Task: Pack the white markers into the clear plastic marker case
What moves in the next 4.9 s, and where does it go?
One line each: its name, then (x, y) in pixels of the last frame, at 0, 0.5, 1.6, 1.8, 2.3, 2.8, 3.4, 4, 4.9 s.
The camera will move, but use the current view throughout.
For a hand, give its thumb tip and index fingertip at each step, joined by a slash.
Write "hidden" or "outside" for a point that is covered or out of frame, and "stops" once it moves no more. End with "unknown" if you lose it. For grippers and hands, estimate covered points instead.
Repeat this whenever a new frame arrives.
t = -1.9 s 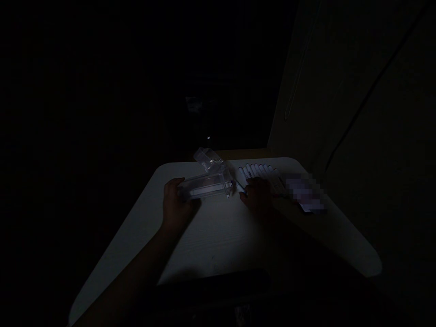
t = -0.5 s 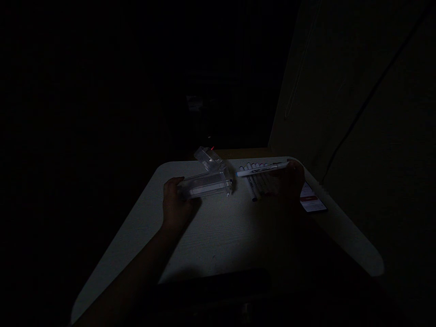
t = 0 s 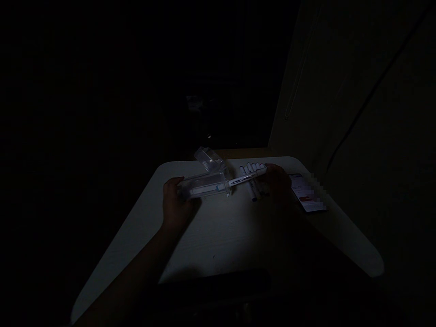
white marker with light blue tip: (242, 180) (223, 186) (216, 188) (215, 187) (208, 189) (207, 189) (207, 189) (207, 189) hidden
white marker with dark blue tip: (250, 184) (250, 184) (250, 184) (250, 184) (250, 184) (248, 181) (250, 184) (259, 168) (225, 188)
right hand: (267, 165)/(264, 167) (247, 178)/(246, 176) (243, 189)/(235, 183) (242, 191)/(232, 183) (239, 199)/(228, 184) (249, 193)/(246, 187) (250, 187)/(248, 182) (277, 164)/(282, 161) (245, 181)/(250, 170)

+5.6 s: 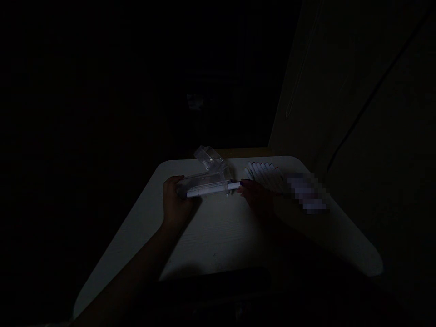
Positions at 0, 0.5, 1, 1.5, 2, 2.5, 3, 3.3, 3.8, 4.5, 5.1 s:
white marker with dark blue tip: (218, 188) (208, 189) (206, 189) (206, 190) stops
white marker with yellow tip: (252, 176) (252, 176) (251, 179) (252, 182) (255, 174) (232, 183) (228, 183) (221, 183) (211, 184) stops
white marker with green tip: (257, 175) (257, 175) (257, 175) (257, 175) (257, 175) (257, 175) (257, 175) (257, 175) (257, 175) (254, 179) (249, 178)
right hand: (240, 187)/(236, 184) (242, 191)/(233, 180) (249, 194)/(249, 188) (253, 181)/(253, 176) (276, 164)/(278, 160) (248, 182)/(249, 176) (249, 182)/(248, 179) (247, 183)/(243, 181) (248, 189)/(244, 183) (251, 194)/(243, 188) (256, 182)/(251, 179)

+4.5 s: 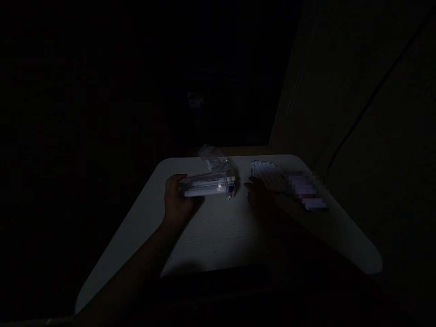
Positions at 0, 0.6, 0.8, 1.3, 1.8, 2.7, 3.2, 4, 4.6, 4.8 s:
white marker with green tip: (254, 176) (249, 175) (255, 172) (253, 175) (231, 182) (222, 183) (217, 184) (210, 186) stops
white marker with red tip: (262, 174) (262, 174) (262, 174) (262, 174) (262, 174) (262, 174) (262, 174) (261, 174) (253, 189) (248, 186)
right hand: (251, 192)/(244, 186) (257, 180)/(251, 177) (268, 167)/(267, 164) (265, 167)/(269, 162) (246, 181)/(248, 174) (250, 183)/(244, 180) (242, 191)/(235, 176) (252, 190)/(253, 179) (254, 191)/(247, 181) (253, 192)/(246, 183)

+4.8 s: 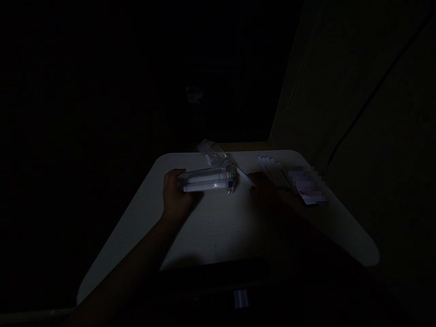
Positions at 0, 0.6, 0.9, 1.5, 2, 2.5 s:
white marker with red tip: (248, 180) (264, 170) (251, 168) (236, 174) (222, 178) (211, 179)
right hand: (252, 186)/(245, 178) (284, 154)/(284, 154) (276, 156)/(276, 156) (257, 166)/(257, 163) (245, 177)/(245, 172) (244, 183)/(235, 180)

